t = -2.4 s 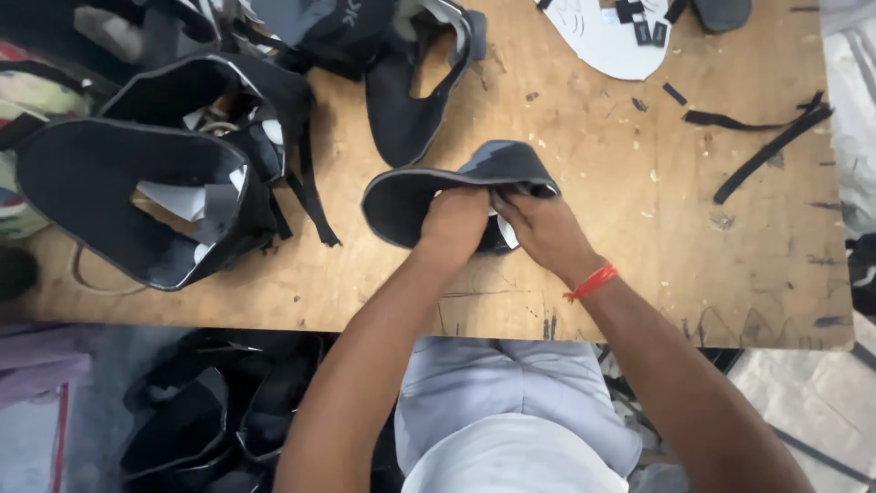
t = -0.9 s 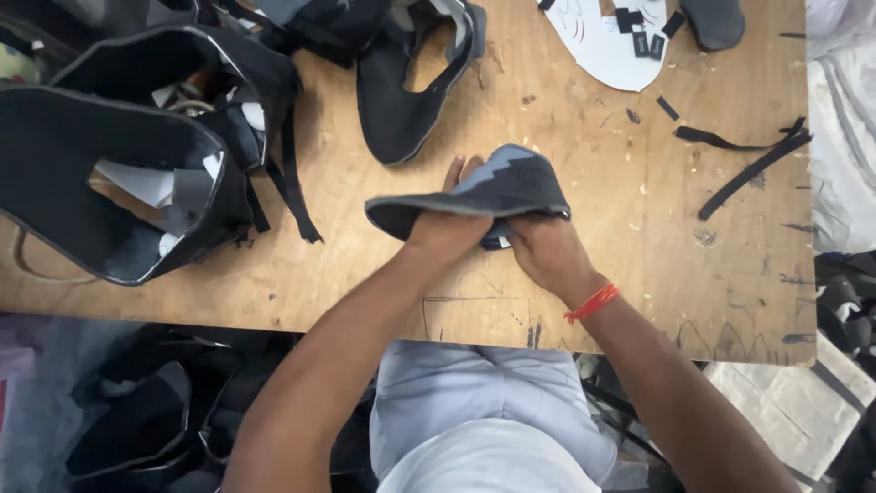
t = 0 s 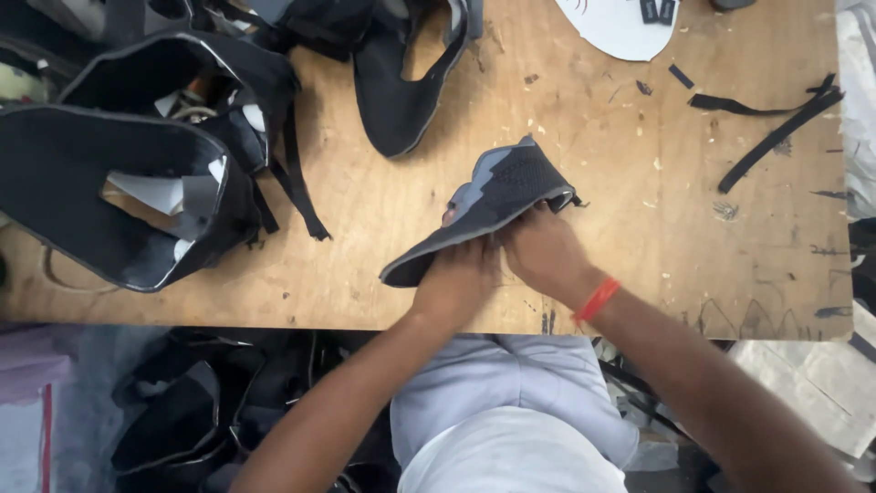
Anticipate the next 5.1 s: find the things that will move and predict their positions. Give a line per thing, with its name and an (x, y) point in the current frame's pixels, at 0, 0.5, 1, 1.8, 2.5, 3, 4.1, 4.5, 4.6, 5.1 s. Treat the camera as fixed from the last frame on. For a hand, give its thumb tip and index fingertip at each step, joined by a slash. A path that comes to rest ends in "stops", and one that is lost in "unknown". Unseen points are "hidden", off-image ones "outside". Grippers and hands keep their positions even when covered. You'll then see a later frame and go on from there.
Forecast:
black and grey shoe upper: (479, 212) (457, 220) (492, 220) (527, 213) (527, 201) (526, 200) (530, 207) (517, 229) (521, 242) (305, 436)
left hand: (486, 263)/(487, 228) (502, 269)/(500, 231) (486, 236)/(480, 207) (465, 220)/(465, 198) (475, 243)/(476, 223) (480, 254)/(479, 220) (513, 328)/(501, 247) (507, 323)/(516, 301) (518, 274)/(556, 241) (320, 424)/(298, 422)
right hand: (499, 242)/(491, 220) (491, 220)/(485, 176) (493, 305)/(494, 298) (515, 214)/(500, 200) (514, 198)/(507, 168) (522, 216)/(504, 196) (520, 222)/(509, 197) (488, 288)/(464, 258) (485, 293)/(471, 267) (529, 312)/(521, 302)

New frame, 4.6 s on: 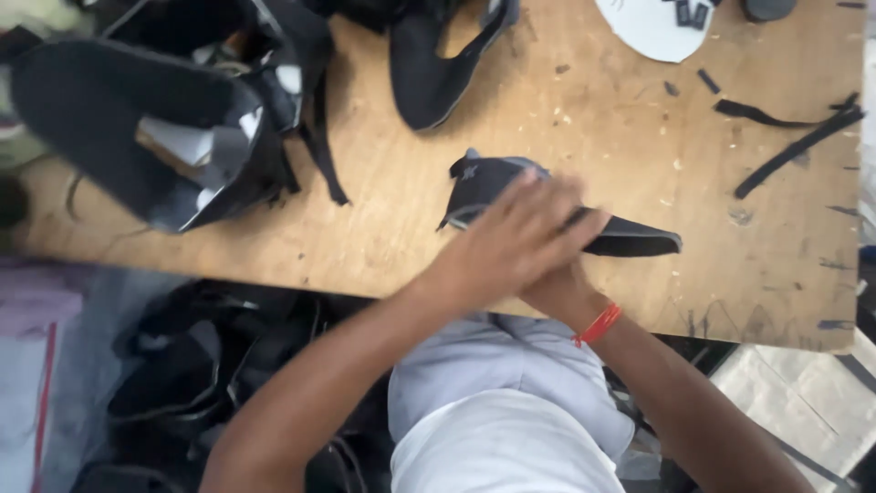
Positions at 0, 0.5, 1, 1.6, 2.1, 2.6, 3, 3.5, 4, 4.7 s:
black and grey shoe upper: (554, 212) (309, 395) (221, 461) outside hidden hidden hidden hidden hidden hidden
black and grey shoe upper: (445, 52) (445, 52) (445, 52) (445, 52) (454, 23) (581, 160) (544, 297) (582, 305) (588, 325) (474, 182)
left hand: (546, 246)/(591, 214) (331, 377)/(309, 374) (309, 450)/(294, 434) (343, 432)/(338, 434) (445, 135)/(412, 82) (533, 224)/(544, 212) (429, 243)/(417, 202) (501, 214)/(561, 152) (523, 226)/(552, 208) (484, 210)/(485, 177)
right hand: (504, 270)/(493, 243) (546, 292)/(539, 283) (541, 270)/(536, 269) (544, 274)/(539, 276) (599, 300)/(597, 308) (600, 259)/(679, 219) (608, 290)/(582, 258) (656, 335)/(630, 300) (628, 330)/(607, 290) (517, 252)/(517, 252)

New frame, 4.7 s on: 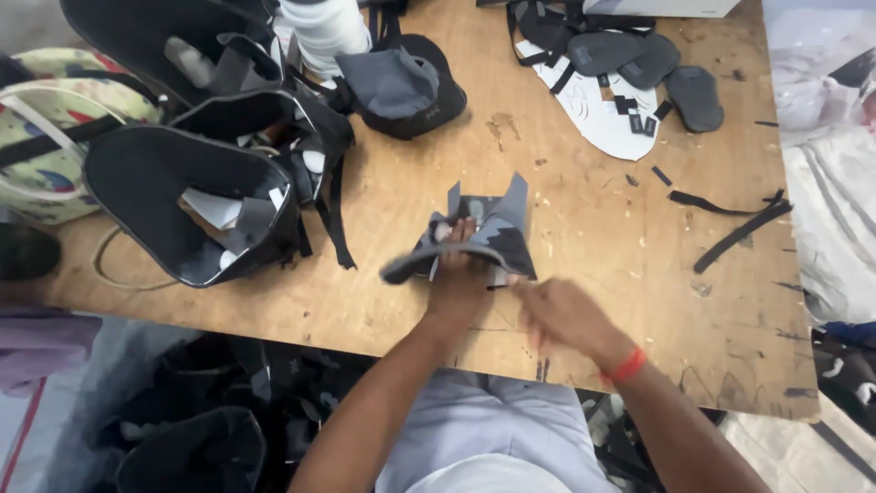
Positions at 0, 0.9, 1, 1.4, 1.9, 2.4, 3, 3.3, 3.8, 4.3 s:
black and grey shoe upper: (472, 244) (481, 225) (480, 219) (475, 255) (525, 227) (526, 229) (506, 210) (503, 207) (500, 243) (520, 237)
left hand: (484, 263)/(485, 234) (481, 252)/(483, 247) (482, 251)/(481, 248) (501, 284)/(485, 243) (495, 265)/(496, 264) (499, 279)/(498, 266) (502, 269)/(493, 245) (502, 273)/(493, 249) (494, 277)/(494, 260) (518, 255)/(533, 232)
right hand: (517, 296)/(516, 298) (503, 305)/(474, 271) (502, 307)/(474, 273) (483, 325)/(480, 316) (520, 264)/(521, 232) (526, 251)/(529, 245) (512, 232)/(513, 236) (492, 226)/(496, 205) (506, 273)/(507, 271) (518, 256)/(511, 226)

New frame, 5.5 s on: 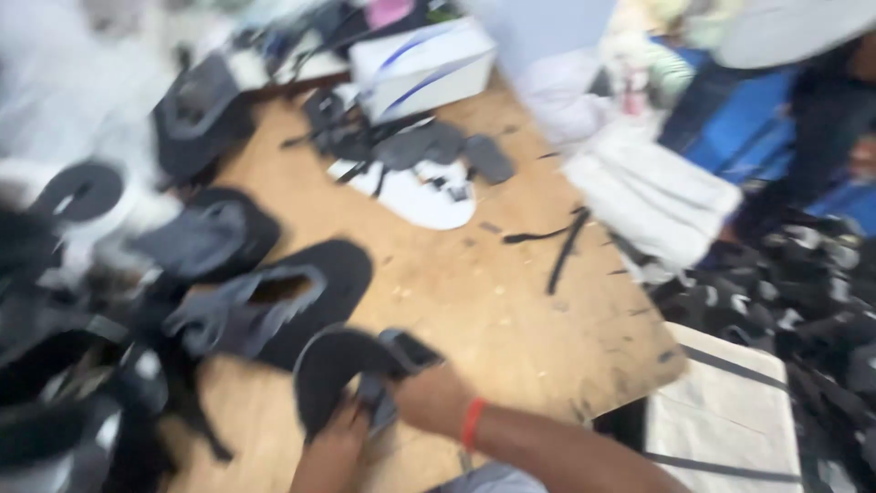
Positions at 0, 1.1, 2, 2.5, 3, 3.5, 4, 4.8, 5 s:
black and grey shoe upper: (359, 377) (394, 394) (403, 362) (342, 400) (344, 423) (347, 405) (365, 393) (365, 412) (360, 411)
left hand: (364, 442)/(365, 405) (412, 426)/(391, 389) (412, 433)/(417, 408) (346, 416)/(350, 387) (348, 433)/(351, 396) (372, 398)/(378, 370) (379, 398)/(381, 386) (368, 437)/(372, 403) (368, 443)/(365, 410)
right hand: (399, 399)/(384, 382) (420, 414)/(392, 381) (404, 387)/(390, 369) (387, 401)/(384, 383) (405, 400)/(385, 387) (402, 394)/(385, 386) (411, 400)/(397, 391) (398, 462)/(393, 414) (395, 470)/(378, 419)

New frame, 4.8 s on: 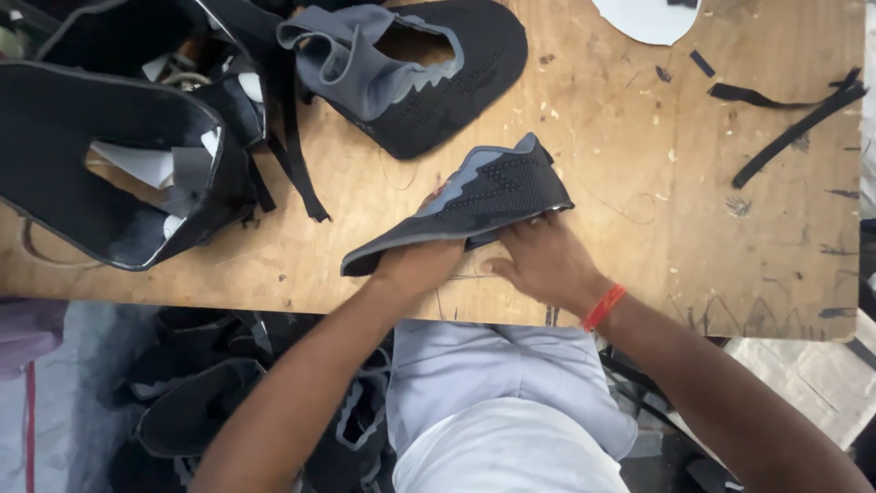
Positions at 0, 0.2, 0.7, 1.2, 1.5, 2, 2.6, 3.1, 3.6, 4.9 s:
black and grey shoe upper: (465, 205) (461, 203) (461, 205) (468, 184) (521, 194) (535, 189) (534, 184) (535, 182) (533, 189) (510, 193)
left hand: (460, 231)/(474, 200) (455, 235)/(461, 203) (483, 276)/(482, 246) (490, 243)/(462, 193) (474, 231)/(475, 191) (477, 206)/(477, 191) (466, 196)/(468, 179) (472, 213)/(475, 192) (475, 207)/(476, 190) (513, 275)/(492, 204)
right hand: (484, 267)/(493, 221) (481, 274)/(480, 219) (490, 243)/(472, 215) (513, 206)/(517, 201) (490, 279)/(466, 253) (513, 192)/(504, 176) (517, 197)/(499, 179) (507, 177)/(510, 150) (505, 181)/(503, 158) (526, 248)/(496, 228)

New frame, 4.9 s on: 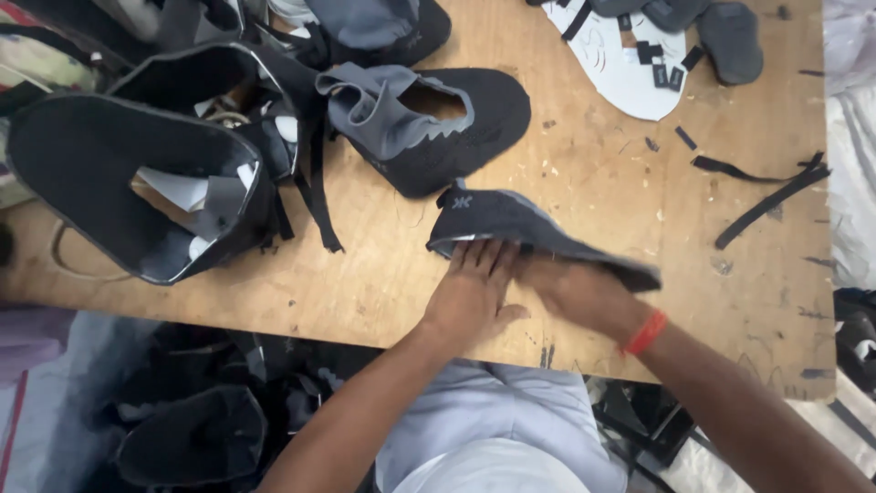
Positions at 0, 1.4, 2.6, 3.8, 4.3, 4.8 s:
black and grey shoe upper: (527, 236) (561, 253) hidden hidden hidden hidden
black and grey shoe upper: (427, 123) (427, 123) (571, 340) (622, 385) (522, 209) (510, 201)
left hand: (526, 312)/(509, 244) (530, 264)/(568, 225) (549, 357)/(541, 344) (506, 232)/(575, 232) (521, 396)/(556, 405) (517, 247)/(523, 208)
right hand: (539, 288)/(511, 268) (506, 305)/(494, 281) (623, 341)/(616, 299) (696, 370)/(680, 330) (578, 243)/(598, 243) (491, 306)/(468, 274)

